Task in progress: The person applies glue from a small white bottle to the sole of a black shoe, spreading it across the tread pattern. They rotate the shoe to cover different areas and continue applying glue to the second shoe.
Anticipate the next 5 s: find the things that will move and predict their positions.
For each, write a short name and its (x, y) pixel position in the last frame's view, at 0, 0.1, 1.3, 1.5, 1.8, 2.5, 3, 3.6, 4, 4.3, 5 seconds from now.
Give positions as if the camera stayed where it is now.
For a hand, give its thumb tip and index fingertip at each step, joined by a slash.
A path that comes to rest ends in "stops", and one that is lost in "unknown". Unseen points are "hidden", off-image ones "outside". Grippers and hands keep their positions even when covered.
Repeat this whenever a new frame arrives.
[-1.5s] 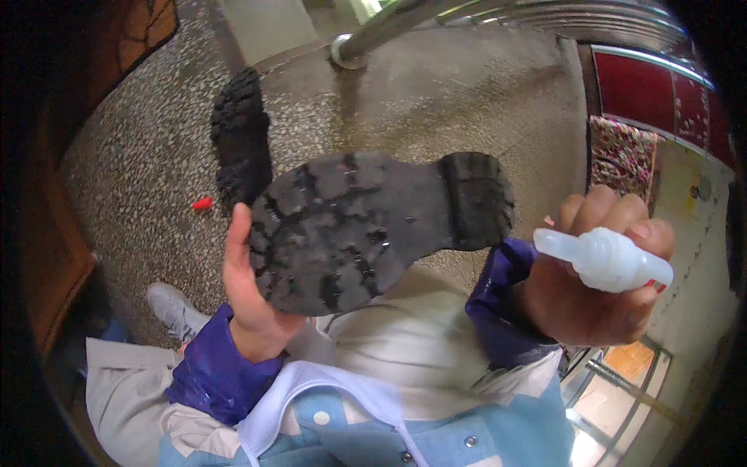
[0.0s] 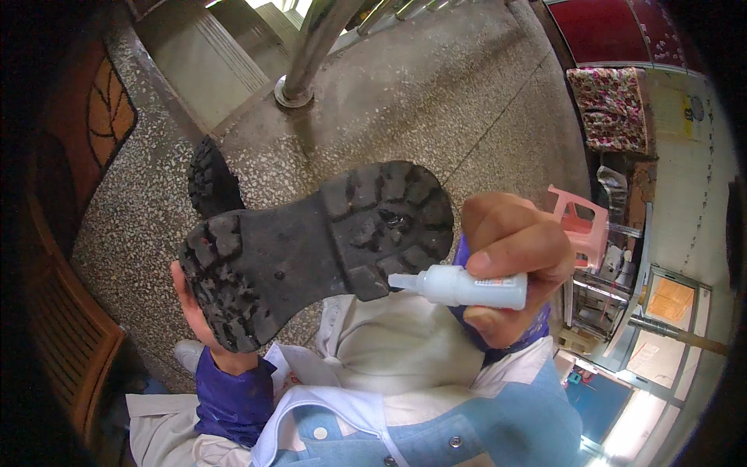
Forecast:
small white glue bottle: (467, 287) (462, 288) (442, 317) (453, 316) (483, 247) (457, 272) (387, 244) (178, 191) (217, 209) (195, 217) (167, 215)
black shoe with treaded sole: (306, 251) (306, 251) (303, 262) (306, 263) (313, 273) (312, 274) (257, 258) (146, 270) (161, 265) (164, 248) (160, 238)
left hand: (179, 264)/(212, 228) (177, 263)/(212, 228) (178, 269)/(211, 233) (180, 267)/(215, 233) (180, 272)/(217, 242) (174, 278)/(209, 254) (122, 266)/(153, 237) (89, 258)/(110, 248) (124, 205)/(141, 224) (118, 192)/(137, 214) (168, 248)/(173, 244)
right hand: (457, 338)/(479, 269) (451, 320)/(471, 271) (431, 344)/(443, 305) (442, 336)/(466, 299) (456, 269)/(503, 230) (422, 292)/(459, 269) (355, 273)/(378, 241) (170, 206)/(184, 186) (214, 217)/(222, 198) (191, 222)/(201, 205) (164, 210)/(172, 198)

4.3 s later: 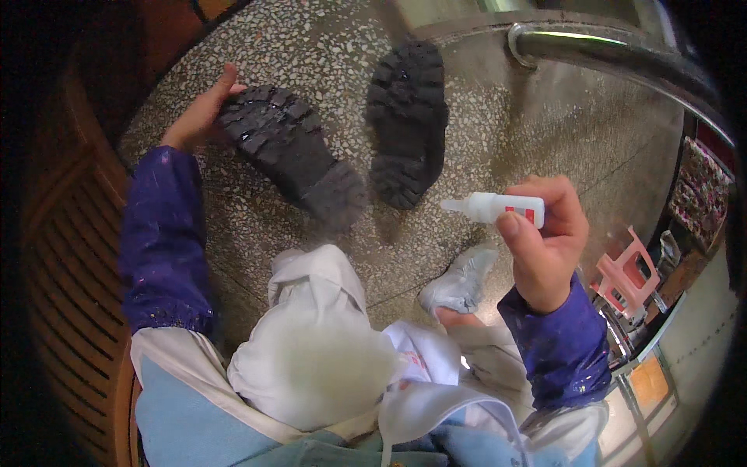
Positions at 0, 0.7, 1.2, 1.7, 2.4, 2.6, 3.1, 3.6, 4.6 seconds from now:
small white glue bottle: (500, 209) (492, 209) (429, 256) (445, 309) (375, 322) (383, 319) (356, 299) (370, 275) (398, 264)
black shoe with treaded sole: (292, 155) (298, 145) (340, 224) (339, 257) (324, 298) (324, 303) (329, 302) (337, 292) (347, 286)
left hand: (232, 62)/(252, 97) (313, 165)/(314, 156) (300, 228)/(346, 179) (288, 285)/(346, 221) (268, 299)/(349, 255) (270, 292)/(349, 258) (279, 285)/(352, 252) (299, 272)/(362, 248) (337, 272)/(374, 249)
right hand: (497, 216)/(514, 196) (513, 213)/(516, 188) (416, 277)/(450, 238) (421, 321)/(475, 308) (362, 332)/(366, 327) (370, 332)/(376, 324) (356, 306)/(348, 306) (372, 277)/(363, 275) (403, 275)/(406, 269)

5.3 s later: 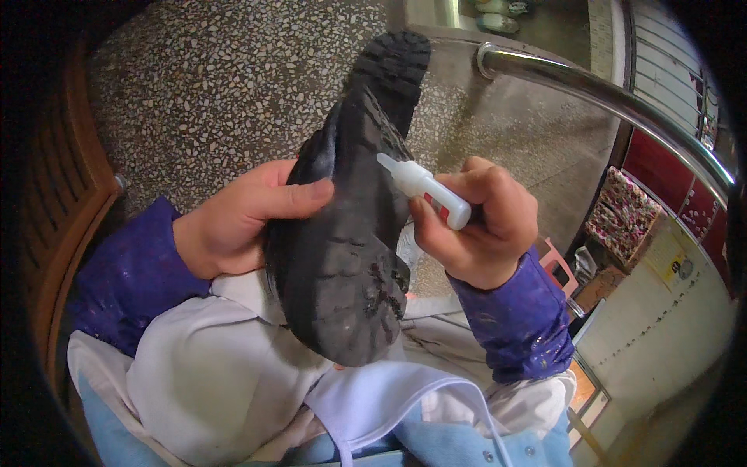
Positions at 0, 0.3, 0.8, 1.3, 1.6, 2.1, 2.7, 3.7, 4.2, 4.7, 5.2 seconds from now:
small white glue bottle: (427, 191) (418, 186) (411, 180) (428, 189) (426, 193) (470, 156) (537, 180) (489, 293) (408, 269) (391, 265) (401, 251)
black shoe with treaded sole: (344, 231) (340, 229) (339, 229) (340, 226) (341, 224) (335, 191) (317, 141) (342, 145) (359, 151) (373, 148) (375, 140)
left hand: (333, 182)/(369, 188) (329, 180)/(369, 186) (329, 178)/(367, 185) (323, 172)/(363, 182) (326, 174)/(367, 185) (306, 158)/(351, 158) (266, 143)/(313, 125) (288, 227)/(326, 155) (302, 231)/(338, 146) (322, 223)/(354, 163) (325, 207)/(357, 158)
right hand: (413, 204)/(442, 195) (399, 198)/(434, 186) (397, 197)/(433, 187) (417, 200)/(442, 185) (422, 199)/(441, 189) (460, 167)/(483, 145) (519, 216)/(555, 157) (456, 319)/(506, 273) (386, 298)/(414, 257) (370, 285)/(397, 248) (386, 265)/(411, 237)

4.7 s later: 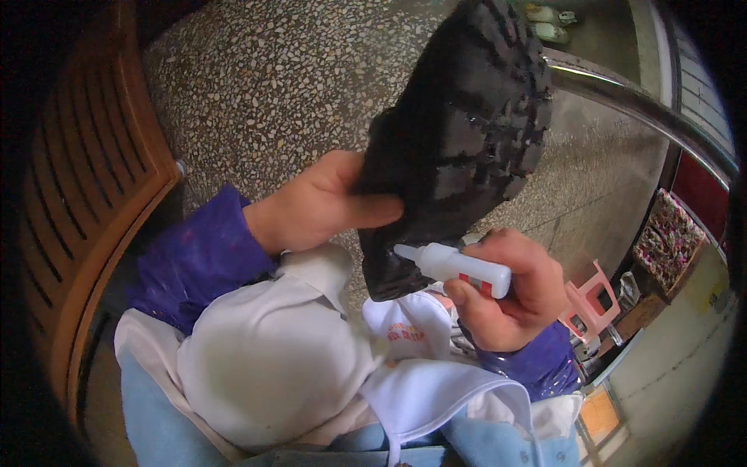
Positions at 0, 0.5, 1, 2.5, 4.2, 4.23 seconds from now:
small white glue bottle: (459, 269) (469, 257) (485, 253) (460, 251) (405, 161) (399, 160)
black shoe with treaded sole: (444, 158) (448, 151) (438, 156) (455, 149) (332, 140) (332, 140)
left hand: (395, 224)/(426, 171) (399, 210)/(430, 167) (393, 203)/(427, 162) (406, 211)/(437, 184) (293, 126)/(296, 123) (293, 122)/(295, 115)
right hand: (437, 286)/(467, 254) (453, 269)/(479, 245) (469, 263)/(496, 241) (496, 271)/(498, 253) (409, 181)/(416, 156) (406, 179)/(413, 154)

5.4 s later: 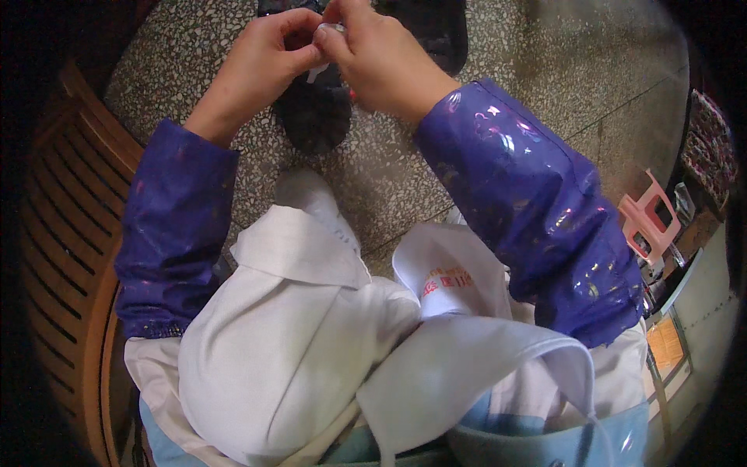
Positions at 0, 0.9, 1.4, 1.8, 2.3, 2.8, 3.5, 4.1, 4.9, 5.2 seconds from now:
small white glue bottle: (323, 47) (326, 58) (331, 52) (334, 51) (326, 50) (318, 50) (319, 44) (341, 66) (355, 69) (356, 72)
black shoe with treaded sole: (313, 88) (313, 88) (313, 88) (313, 88) (313, 88) (313, 88) (313, 88) (313, 88) (315, 66) (316, 69)
left hand: (322, 51)/(330, 35) (326, 63)/(330, 48) (316, 61)/(323, 45) (315, 58)/(321, 43) (308, 58)/(316, 42) (301, 58)/(307, 41) (317, 53)/(312, 34) (248, 73)/(253, 75) (279, 94)/(287, 99) (282, 95)/(286, 102)
right hand: (319, 35)/(340, 20) (312, 66)/(328, 41) (331, 80)/(356, 51) (330, 76)/(357, 50) (325, 75)/(353, 48) (318, 77)/(342, 50) (316, 64)/(327, 39) (341, 69)/(349, 56) (362, 82)/(358, 61) (362, 85)/(356, 63)

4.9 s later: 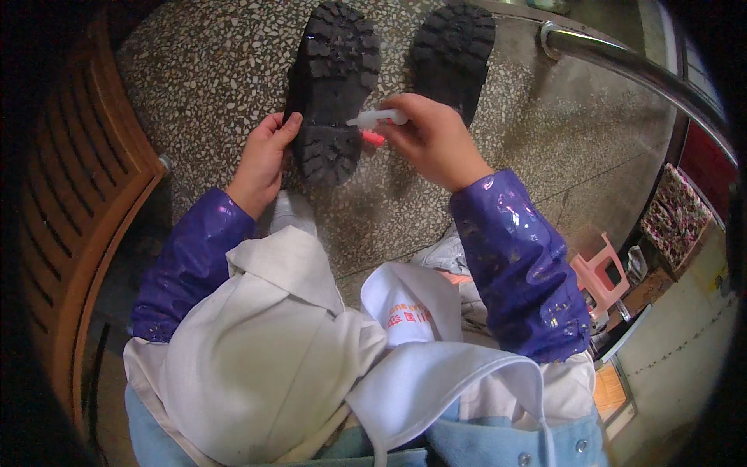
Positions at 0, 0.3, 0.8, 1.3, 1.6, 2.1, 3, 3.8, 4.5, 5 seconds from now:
small white glue bottle: (379, 118) (380, 121) (379, 119) (383, 117) (376, 114) (364, 110) (355, 105) (380, 115) (381, 155) (378, 151)
right hand: (383, 132)/(384, 111) (381, 134)/(382, 112) (387, 137)/(388, 114) (387, 122)/(389, 111) (382, 110)/(391, 113) (377, 104)/(383, 115) (363, 96)/(372, 103) (385, 113)/(400, 118) (380, 169)/(393, 159) (368, 160)/(380, 146)

